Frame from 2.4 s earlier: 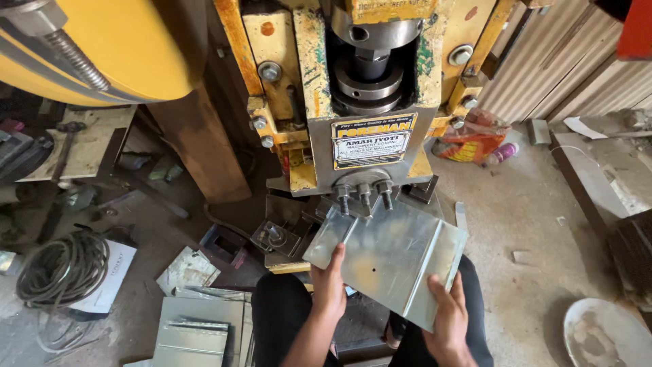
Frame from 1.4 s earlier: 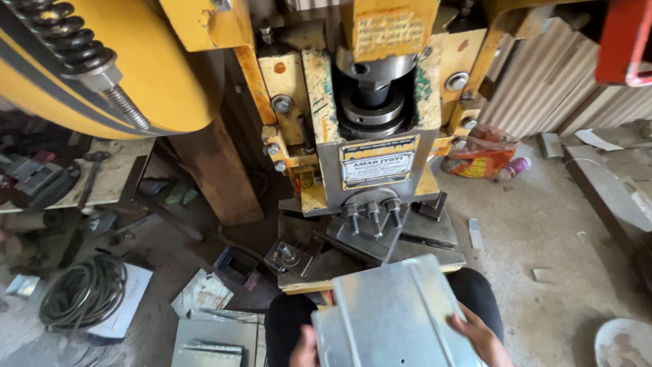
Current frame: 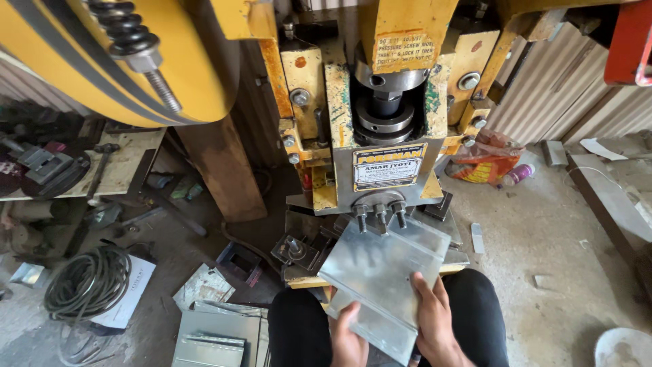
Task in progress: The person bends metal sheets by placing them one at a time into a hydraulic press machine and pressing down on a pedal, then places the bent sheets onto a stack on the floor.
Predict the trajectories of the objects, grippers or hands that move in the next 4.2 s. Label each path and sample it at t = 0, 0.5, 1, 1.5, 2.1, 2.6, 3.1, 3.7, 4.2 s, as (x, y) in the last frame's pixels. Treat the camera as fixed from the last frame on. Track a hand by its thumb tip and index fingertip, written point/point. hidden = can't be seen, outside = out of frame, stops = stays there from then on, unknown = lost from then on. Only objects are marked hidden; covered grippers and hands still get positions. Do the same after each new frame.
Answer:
galvanized metal sheet: (385, 280) (397, 314) (403, 285) (407, 272) (402, 301) (382, 307) (372, 279) (378, 290) outside
left hand: (348, 307)/(349, 287) (335, 316)/(341, 303) (354, 283)/(346, 276) (363, 267)/(356, 256) (305, 314)/(348, 321) (328, 310)/(336, 290) (344, 303)/(334, 272) (337, 324)/(332, 290) outside
right hand: (418, 280)/(414, 270) (448, 275)/(401, 279) (456, 295)/(440, 290) (453, 273)/(444, 274) (453, 302)/(444, 293) (466, 292)/(416, 288) (415, 280)/(404, 270) (421, 294)/(411, 284) (368, 328)/(360, 338)

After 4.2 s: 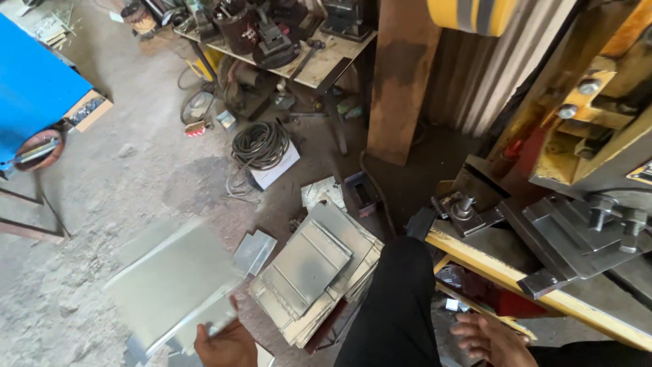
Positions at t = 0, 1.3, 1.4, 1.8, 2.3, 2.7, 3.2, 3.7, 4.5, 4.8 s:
galvanized metal sheet: (304, 265) (413, 278) (442, 289) (532, 343) (506, 312) (509, 288) (522, 288) (503, 314) (543, 309) (555, 299)
left hand: (206, 327)/(195, 305) (369, 229)/(376, 232) (403, 238)/(407, 245) (498, 275)/(501, 269) (453, 277)/(472, 275) (481, 283)/(474, 265) (499, 276)/(478, 260) (435, 278)/(472, 276) (508, 260)/(503, 262) (520, 259)/(519, 256)
right hand: (482, 318)/(462, 321) (497, 335)/(468, 324) (525, 347)/(494, 329) outside outside/(583, 343) (570, 324)/(580, 292) (582, 313)/(590, 284) (572, 355)/(572, 324) outside (641, 354)/(651, 343)

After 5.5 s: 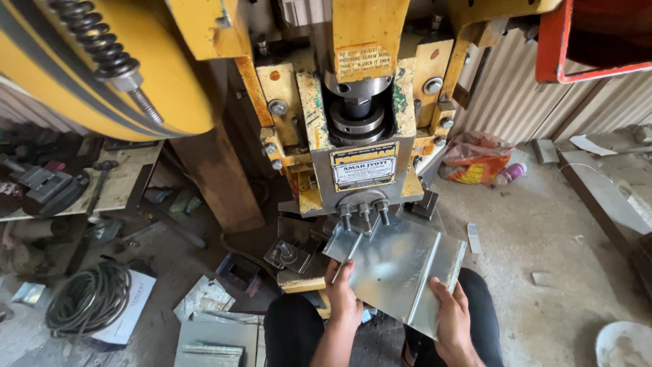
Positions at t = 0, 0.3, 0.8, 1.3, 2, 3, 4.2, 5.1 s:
galvanized metal sheet: (395, 269) (402, 302) (367, 307) (372, 273) (384, 313) (393, 264) outside hidden
galvanized metal sheet: (210, 357) (210, 357) (210, 357) (210, 357) (210, 357) (210, 357) (210, 357) outside
left hand: (350, 263)/(346, 251) (295, 316)/(334, 294) (332, 332)/(334, 303) (343, 296)/(334, 272) (311, 310)/(335, 292) (366, 270)/(350, 262) outside outside
right hand: (435, 280)/(431, 272) (449, 301)/(442, 288) (441, 304)/(404, 291) (411, 260)/(404, 253) (414, 277)/(400, 284) (434, 270)/(424, 266) (372, 309)/(362, 318) (383, 310)/(376, 319)

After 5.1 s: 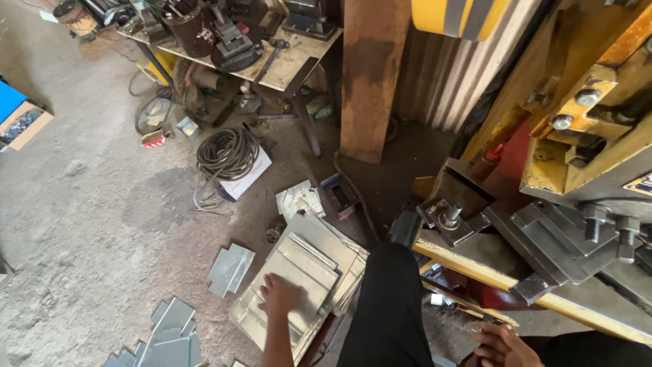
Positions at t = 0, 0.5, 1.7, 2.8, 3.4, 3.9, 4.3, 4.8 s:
galvanized metal sheet: (290, 285) (287, 290) (537, 344) (538, 290) (540, 297) (486, 309) (596, 357) (532, 342)
left hand: (308, 289)/(271, 269) (289, 290)/(284, 274) (473, 326)/(501, 318) (527, 362)/(550, 335) (532, 322)/(560, 311) (479, 348)/(487, 328) (476, 338)/(482, 326) (521, 350)/(528, 343)
right hand: (501, 322)/(481, 324) (500, 328)/(479, 324) outside/(543, 364) (580, 328)/(568, 311) (591, 333)/(575, 313) (540, 345)/(529, 327) (560, 364)/(567, 352) (522, 363)/(515, 362)

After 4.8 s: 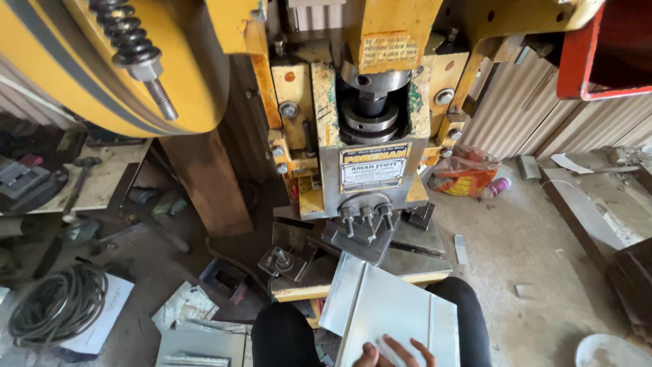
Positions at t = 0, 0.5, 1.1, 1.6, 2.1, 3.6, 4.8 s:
galvanized metal sheet: (392, 321) (395, 308) (387, 276) (392, 278) (392, 279) (372, 277) (391, 274)
left hand: (389, 333)/(397, 322) (354, 314)/(352, 308) (340, 265)/(342, 262) (343, 265)/(346, 262) (342, 279)/(351, 272) (350, 304)/(333, 290) (352, 275)/(346, 274)
right hand: (381, 347)/(377, 350) (445, 336)/(443, 317) (440, 286)/(435, 277) (445, 282)/(439, 273) (442, 284)/(436, 277) (405, 267)/(392, 260) (438, 281)/(426, 287)

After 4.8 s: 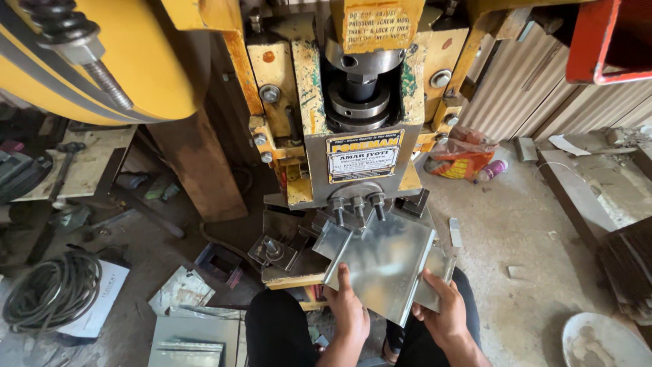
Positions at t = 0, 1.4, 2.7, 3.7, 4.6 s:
galvanized metal sheet: (382, 263) (373, 283) outside hidden hidden
galvanized metal sheet: (187, 355) (187, 355) outside (301, 332) (353, 293)
left hand: (342, 265)/(337, 263) (326, 290)/(327, 286) outside (286, 340)/(288, 325) (339, 363)/(339, 345)
right hand: (429, 272)/(417, 277) (414, 301)/(403, 297) (373, 319)/(365, 325) (396, 317)/(366, 327) (385, 297)/(379, 289)

